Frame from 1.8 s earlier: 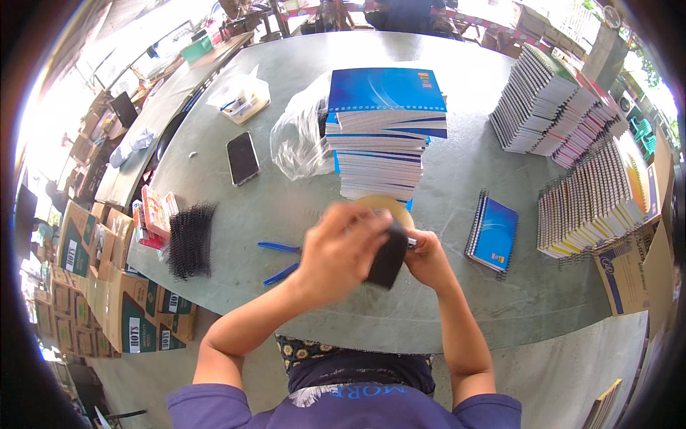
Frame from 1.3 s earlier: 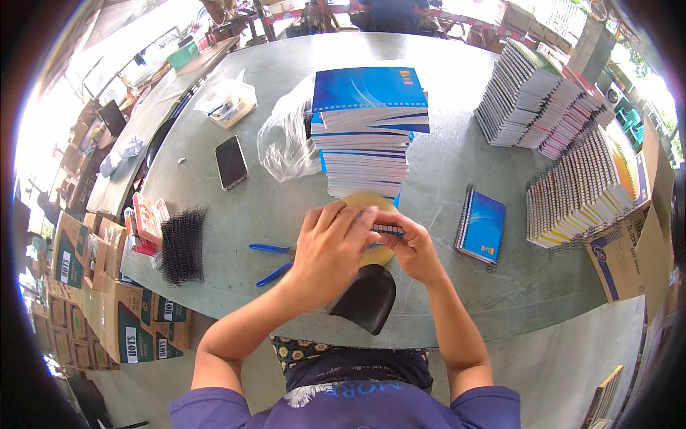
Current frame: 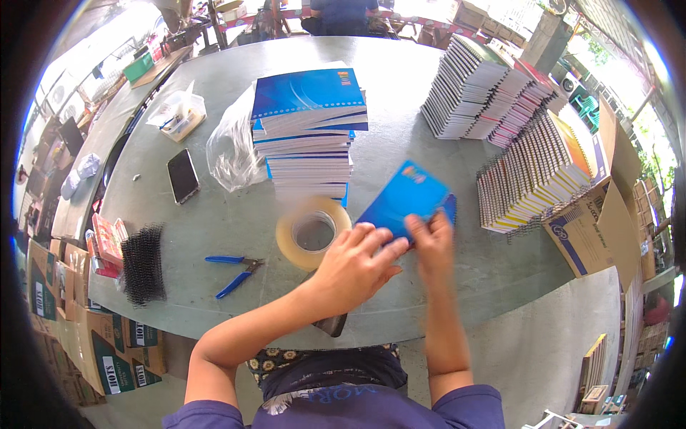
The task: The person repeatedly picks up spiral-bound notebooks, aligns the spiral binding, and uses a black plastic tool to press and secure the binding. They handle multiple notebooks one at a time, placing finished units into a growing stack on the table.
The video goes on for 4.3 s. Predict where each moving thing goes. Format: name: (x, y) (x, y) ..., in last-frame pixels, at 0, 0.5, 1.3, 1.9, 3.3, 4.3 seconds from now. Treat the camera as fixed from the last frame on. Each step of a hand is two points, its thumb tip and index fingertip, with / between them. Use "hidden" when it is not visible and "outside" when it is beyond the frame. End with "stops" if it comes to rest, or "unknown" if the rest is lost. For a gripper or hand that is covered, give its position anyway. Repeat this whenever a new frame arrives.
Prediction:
black plastic tool: (332, 323) (332, 323) (332, 323) (332, 323) (332, 323) (328, 303)
blue notebook: (403, 203) (433, 217) (425, 220) stops
blue notebook: (309, 92) (309, 92) (292, 94) (291, 231) (288, 237) (292, 229)
black spiral binding coil: hidden hidden hidden (151, 244) (261, 242) (249, 230)
left hand: (395, 266)/(404, 242) (340, 254)/(346, 238) (207, 259)/(203, 248) (168, 253)/(160, 252) (262, 239)/(262, 236) (328, 302)/(325, 274)
right hand: (411, 214)/(413, 207) (445, 219)/(455, 212) (315, 110)/(311, 100) (292, 228)/(291, 215) (290, 235)/(276, 228) (296, 233)/(292, 216)

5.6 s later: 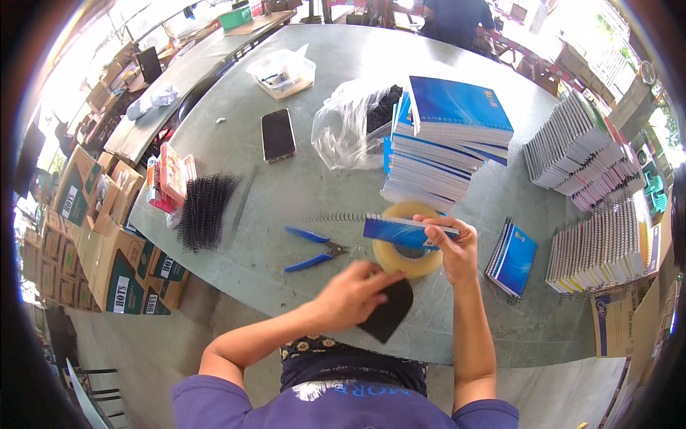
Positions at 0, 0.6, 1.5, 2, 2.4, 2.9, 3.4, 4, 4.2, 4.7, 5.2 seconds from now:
black plastic tool: (388, 309) (365, 251) (361, 281) (361, 281) (361, 281) (361, 281) (350, 219) (349, 222) (369, 250) (334, 281) (346, 295)
blue notebook: (407, 233) (414, 239) (410, 241) (407, 239) (408, 240) (414, 239) (408, 240) (393, 238) (399, 242) (398, 238) (403, 242)
black spiral binding coil: (348, 217) (358, 223) (373, 233) (369, 227) (376, 226) (374, 224) (373, 223) (376, 221) (367, 221) (343, 221) (349, 224)
left hand: (383, 302)/(400, 277) (365, 253)/(369, 235) (375, 244)/(380, 225) (378, 238)/(373, 221) (374, 236)/(374, 222) (385, 248)/(377, 232) (347, 232)/(348, 200) (349, 230)/(360, 213) (364, 247)/(370, 236) (314, 255)/(310, 237) (347, 275)/(353, 257)
right hand: (425, 230)/(424, 221) (417, 245)/(418, 232) (414, 251)/(412, 235) (416, 251)/(414, 237) (418, 250)/(414, 237) (421, 245)/(420, 235) (421, 241)/(421, 234) (406, 240)/(401, 227) (407, 248)/(400, 236) (380, 235)/(382, 223) (429, 238)/(427, 232)

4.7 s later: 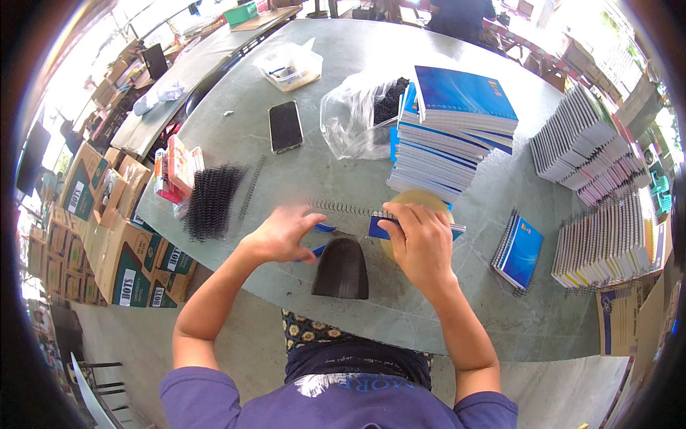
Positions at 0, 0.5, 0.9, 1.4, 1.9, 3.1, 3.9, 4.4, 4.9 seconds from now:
black plastic tool: (342, 270) (354, 284) (371, 258) (382, 267) (384, 295) (355, 297) (355, 297) (362, 299) (333, 186)
blue-handled cutting pliers: (320, 239) (320, 239) (320, 239) (320, 239) (320, 239) (317, 239) (375, 226) (328, 223) (328, 223)
black spiral binding coil: (352, 209) (357, 212) (347, 208) (354, 206) (372, 210) (363, 210) (358, 194) (374, 206) (396, 194)
left hand: (322, 244)/(319, 226) (355, 264)/(361, 245) (374, 249)/(386, 242) (384, 257)/(395, 251) (396, 274)/(396, 256) (301, 253)/(309, 233) (352, 239)/(354, 217) (365, 291)/(361, 264) (279, 163)/(266, 133)
right hand: (388, 223)/(390, 211) (437, 227)/(434, 221) (422, 238)/(422, 230) (425, 237)/(426, 228) (429, 237)/(432, 228) (400, 223)/(406, 210) (400, 225)/(405, 215) (420, 233)/(426, 215) (429, 220)/(432, 210)

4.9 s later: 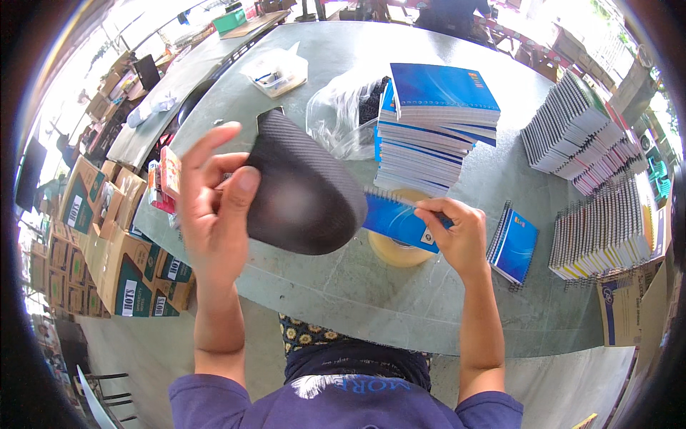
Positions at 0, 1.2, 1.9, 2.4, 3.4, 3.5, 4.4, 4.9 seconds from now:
black plastic tool: (302, 191) (377, 235) (368, 218) (378, 222) (381, 299) (374, 295) stops
blue notebook: (402, 222) (414, 234) (413, 232) (414, 237) (397, 231) (399, 228) (418, 234) (525, 246)
black spiral binding coil: (381, 194) (351, 201) (402, 225) (405, 227) (385, 224) (390, 221) (477, 235) (510, 241)
left hand: (251, 171)/(239, 142) (361, 232)/(377, 206) (360, 223)/(371, 198) (362, 211)/(372, 185) (383, 285)/(394, 261) (399, 264)/(405, 235) (427, 244)/(434, 229) (394, 232)/(399, 210)
right hand: (416, 218)/(418, 208) (413, 235)/(416, 225) (412, 234)/(414, 221) (406, 243)/(403, 224) (409, 239)/(403, 221) (414, 238)/(409, 221) (417, 242)/(416, 230) (500, 269)/(506, 253)

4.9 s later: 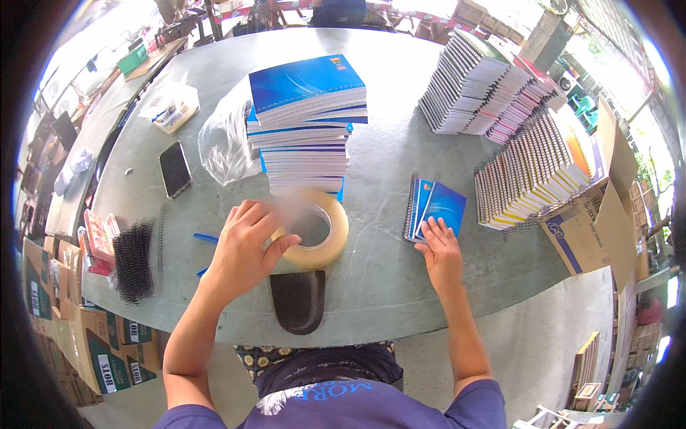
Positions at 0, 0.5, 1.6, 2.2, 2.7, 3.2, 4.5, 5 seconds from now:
black plastic tool: (298, 300) (298, 300) (298, 300) (298, 300) (298, 300) (298, 300) (240, 253) (194, 243)
blue notebook: (305, 83) (305, 83) (301, 82) (319, 98) (288, 225) (285, 234) (303, 232) (293, 226)
black spiral binding coil: (426, 209) (410, 206) stops
black spiral binding coil: (161, 242) (161, 242) (161, 242) (165, 223) (179, 244) (205, 279) (233, 219) (256, 225)
left hand: (289, 236)/(288, 214) outside unknown
right hand: (423, 239)/(424, 223) (417, 239)/(416, 226) (304, 113)/(295, 91) (322, 86)/(319, 71) (288, 221)/(289, 210) (287, 224)/(282, 216) (322, 225)/(319, 216) (311, 228)/(307, 208)

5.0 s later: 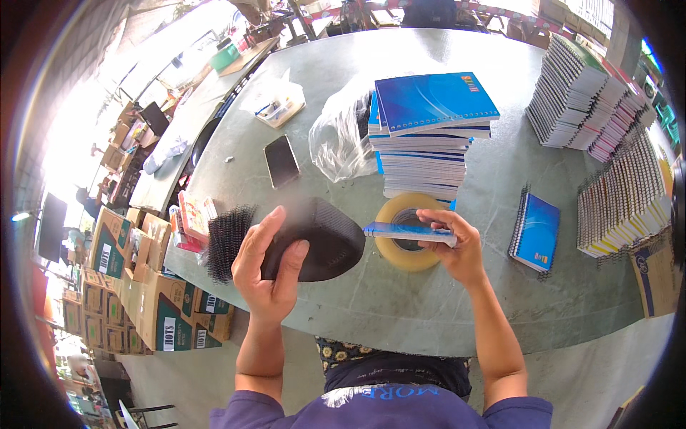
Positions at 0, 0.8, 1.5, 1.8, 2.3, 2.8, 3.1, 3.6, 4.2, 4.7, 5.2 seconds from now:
black plastic tool: (317, 241) (347, 233) (380, 213) (412, 225) (421, 300) (419, 306) stops
blue notebook: (411, 232) (417, 233) (431, 236) (441, 236) (410, 240) (390, 226) (435, 240) (496, 231) (538, 231) (519, 248) (519, 248)
blue notebook: (435, 101) (435, 101) (435, 101) (435, 101) (435, 101) (435, 101) (435, 101) (435, 101) (435, 101) (435, 101) (433, 191)
black spiral binding coil: (373, 226) (388, 225) (420, 226) (439, 232) (407, 234) (382, 216) (421, 235) (483, 266) (520, 224) (509, 239) hidden
left hand: (287, 240)/(262, 210) (353, 251)/(359, 231) (375, 229)/(380, 205) (388, 227)/(391, 203) (409, 292)/(414, 270) (448, 245)/(461, 230) (443, 239)/(448, 233) (485, 302)/(499, 274) (457, 286)/(471, 260) (426, 295)/(434, 279) (257, 223)/(253, 223)
right hand: (426, 235)/(426, 215) (429, 233)/(427, 224) (432, 239)/(430, 226) (432, 243)/(427, 226) (431, 244)/(424, 224) (440, 244)/(435, 234) (440, 247)/(433, 228) (523, 231)/(515, 225) (556, 229)/(561, 228) (484, 135)/(478, 115) (457, 183)/(447, 168)

